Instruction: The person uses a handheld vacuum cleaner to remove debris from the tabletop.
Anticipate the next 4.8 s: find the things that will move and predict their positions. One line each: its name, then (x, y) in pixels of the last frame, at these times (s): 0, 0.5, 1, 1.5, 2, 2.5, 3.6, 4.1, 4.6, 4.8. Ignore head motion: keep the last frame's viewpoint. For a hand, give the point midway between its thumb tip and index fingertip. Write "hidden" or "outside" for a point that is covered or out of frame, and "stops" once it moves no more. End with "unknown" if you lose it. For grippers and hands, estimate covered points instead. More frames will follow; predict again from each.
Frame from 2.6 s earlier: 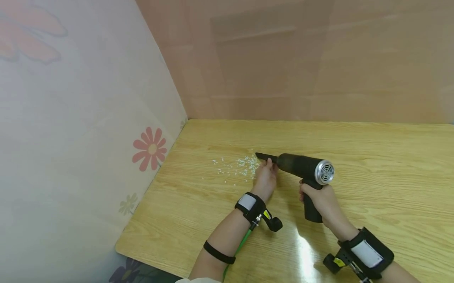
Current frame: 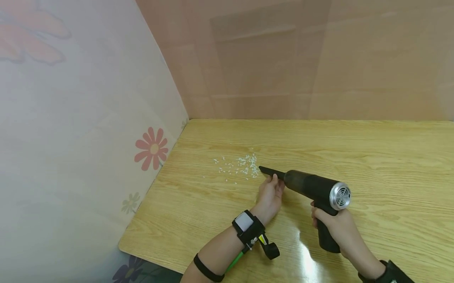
black handheld vacuum cleaner: (310, 186) (308, 191) (302, 193) (304, 195) (302, 197) (298, 198) (303, 198) (300, 196) (294, 192) (295, 193)
left hand: (282, 174) (280, 179) (276, 180) (276, 182) (274, 184) (270, 186) (275, 184) (274, 182) (269, 181) (270, 180)
right hand: (317, 210) (316, 215) (311, 216) (312, 220) (310, 221) (307, 223) (312, 222) (310, 219) (304, 217) (303, 216)

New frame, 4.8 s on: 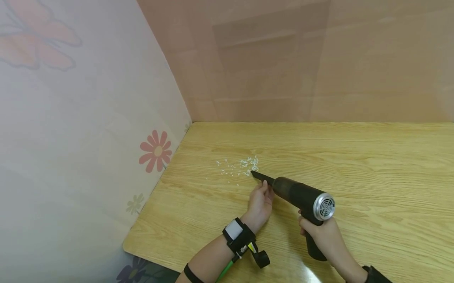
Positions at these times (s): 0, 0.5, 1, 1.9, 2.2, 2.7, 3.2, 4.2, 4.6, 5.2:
black handheld vacuum cleaner: (297, 193) (296, 188) (292, 189) (293, 189) (292, 186) (298, 189) (295, 184) stops
right hand: (305, 216) (304, 211) (301, 213) (302, 214) (302, 211) (308, 214) (305, 209) (301, 207) stops

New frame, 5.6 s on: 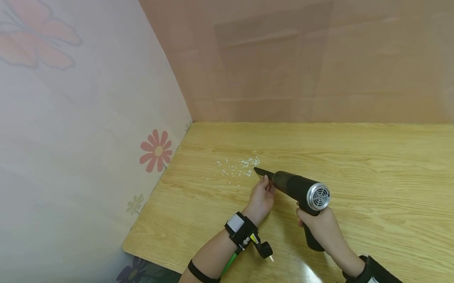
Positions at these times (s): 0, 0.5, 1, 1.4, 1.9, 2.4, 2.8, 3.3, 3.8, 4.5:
black handheld vacuum cleaner: (294, 185) (289, 185) (286, 186) (286, 189) (282, 186) (278, 185) (277, 187) (282, 197) (279, 198) (270, 194)
left hand: (271, 176) (266, 177) (264, 178) (264, 181) (261, 179) (257, 179) (256, 180) (257, 188) (255, 191) (248, 187)
right hand: (303, 210) (298, 209) (297, 212) (297, 215) (294, 211) (290, 210) (289, 211) (295, 223) (293, 226) (283, 219)

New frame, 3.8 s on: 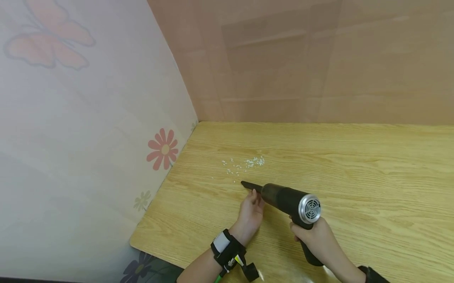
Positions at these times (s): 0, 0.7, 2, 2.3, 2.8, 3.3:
black handheld vacuum cleaner: (283, 197) (274, 193) (271, 191) (272, 187) (267, 183) hidden
left hand: (259, 190) (252, 186) (250, 184) (252, 180) (249, 178) unknown
right hand: (297, 225) (286, 218) (283, 216) (284, 215) (280, 209) unknown

